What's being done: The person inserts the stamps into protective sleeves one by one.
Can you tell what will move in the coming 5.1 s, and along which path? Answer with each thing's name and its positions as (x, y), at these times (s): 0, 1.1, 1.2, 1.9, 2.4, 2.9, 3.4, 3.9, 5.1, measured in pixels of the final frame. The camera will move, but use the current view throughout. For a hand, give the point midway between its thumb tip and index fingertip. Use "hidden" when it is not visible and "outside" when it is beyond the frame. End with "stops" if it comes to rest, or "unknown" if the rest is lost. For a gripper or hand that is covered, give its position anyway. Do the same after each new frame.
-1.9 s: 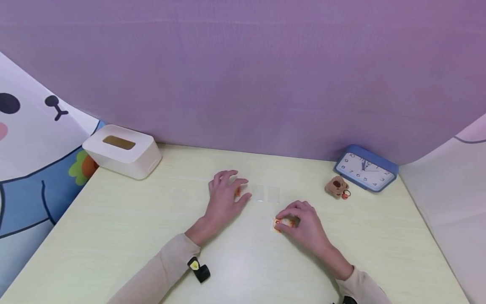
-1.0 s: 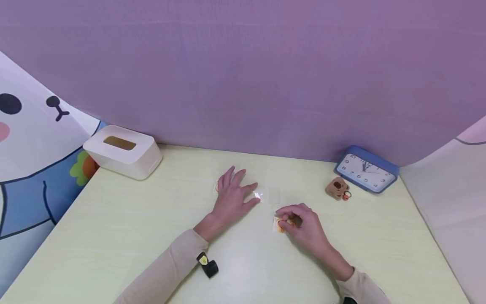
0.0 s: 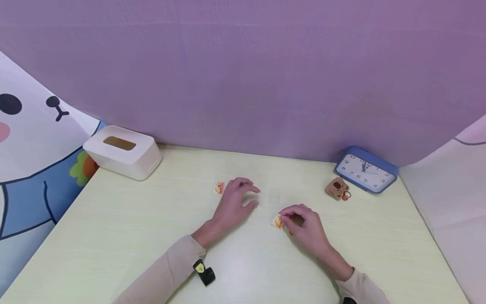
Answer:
orange and white stamp: (279, 222) (279, 216) (280, 215) (279, 209) (271, 206) (267, 206) (266, 209) (265, 212) (264, 215)
clear plastic sleeve: (256, 197) (251, 201) (251, 201) (256, 205) (258, 210) (259, 210) (258, 211) (258, 212) (258, 215)
left hand: (257, 197) (247, 202) (246, 204) (249, 212) (250, 215) (251, 215) (251, 215) (251, 215) (253, 219)
right hand: (279, 218) (282, 214) (284, 212) (284, 209) (276, 206) (272, 206) (271, 208) (268, 211) (266, 214)

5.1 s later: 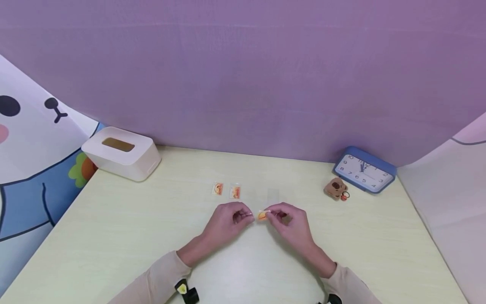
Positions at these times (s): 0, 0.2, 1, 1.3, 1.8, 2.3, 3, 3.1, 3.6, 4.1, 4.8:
orange and white stamp: (263, 215) (261, 215) (260, 214) (258, 214) (257, 215) (252, 216) (251, 216) (252, 216) (260, 223) (259, 226) (255, 218)
clear plastic sleeve: (257, 215) (256, 214) (256, 214) (255, 214) (255, 215) (252, 216) (253, 216) (254, 216) (260, 222) (259, 225) (255, 218)

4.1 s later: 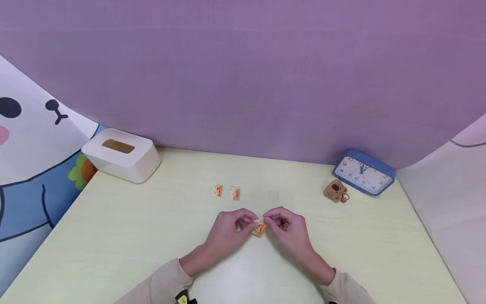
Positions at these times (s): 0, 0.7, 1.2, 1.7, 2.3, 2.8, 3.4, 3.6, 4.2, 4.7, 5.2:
orange and white stamp: (259, 228) (254, 220) (252, 208) (251, 199) stops
clear plastic sleeve: (259, 227) (254, 219) (252, 207) (251, 198) stops
left hand: (256, 224) (250, 217) (247, 206) (244, 199) (245, 194) (246, 193) (246, 192) (249, 192) (267, 193) (268, 195) (266, 204)
right hand: (262, 221) (267, 217) (273, 216) (278, 218) (285, 224) (286, 228) (285, 230) (286, 231) (284, 228) (286, 228) (288, 227)

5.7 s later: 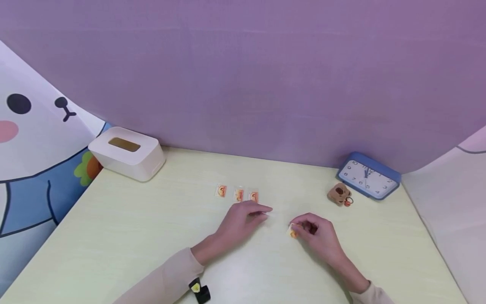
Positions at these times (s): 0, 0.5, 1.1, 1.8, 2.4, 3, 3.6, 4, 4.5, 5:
orange and white stamp: (293, 231) (286, 229) (283, 225) (275, 215) (272, 214) (272, 216) (266, 222) stops
clear plastic sleeve: (270, 215) (259, 216) stops
left hand: (268, 214) (257, 214) (256, 219) (257, 221) (258, 221) (258, 221) (259, 224) (261, 220) stops
right hand: (291, 227) (289, 228) (287, 223) (280, 216) (276, 215) (276, 217) (270, 222) (272, 219) stops

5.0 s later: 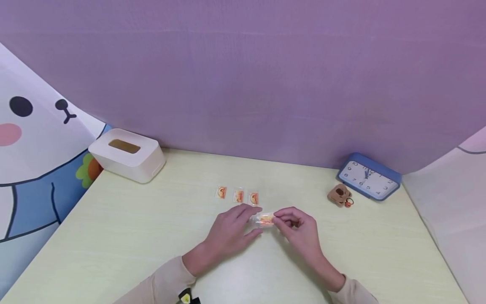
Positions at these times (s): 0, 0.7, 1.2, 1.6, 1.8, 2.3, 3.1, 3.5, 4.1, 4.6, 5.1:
orange and white stamp: (267, 220) (265, 218) (264, 220) (263, 218) (263, 219) (265, 222) (262, 222) (263, 222) (268, 228) (272, 216) (269, 208)
clear plastic sleeve: (261, 220) (261, 218) (261, 219) (261, 217) (261, 218) (264, 222) (262, 222) (263, 222) (268, 227) (272, 215) (269, 207)
left hand: (261, 221) (260, 219) (261, 220) (260, 219) (261, 219) (263, 223) (262, 222) (263, 225) (261, 225) (254, 233) (249, 237)
right hand: (273, 219) (274, 219) (272, 221) (273, 220) (272, 221) (271, 221) (268, 223) (270, 223) (271, 220) (273, 208) (271, 202)

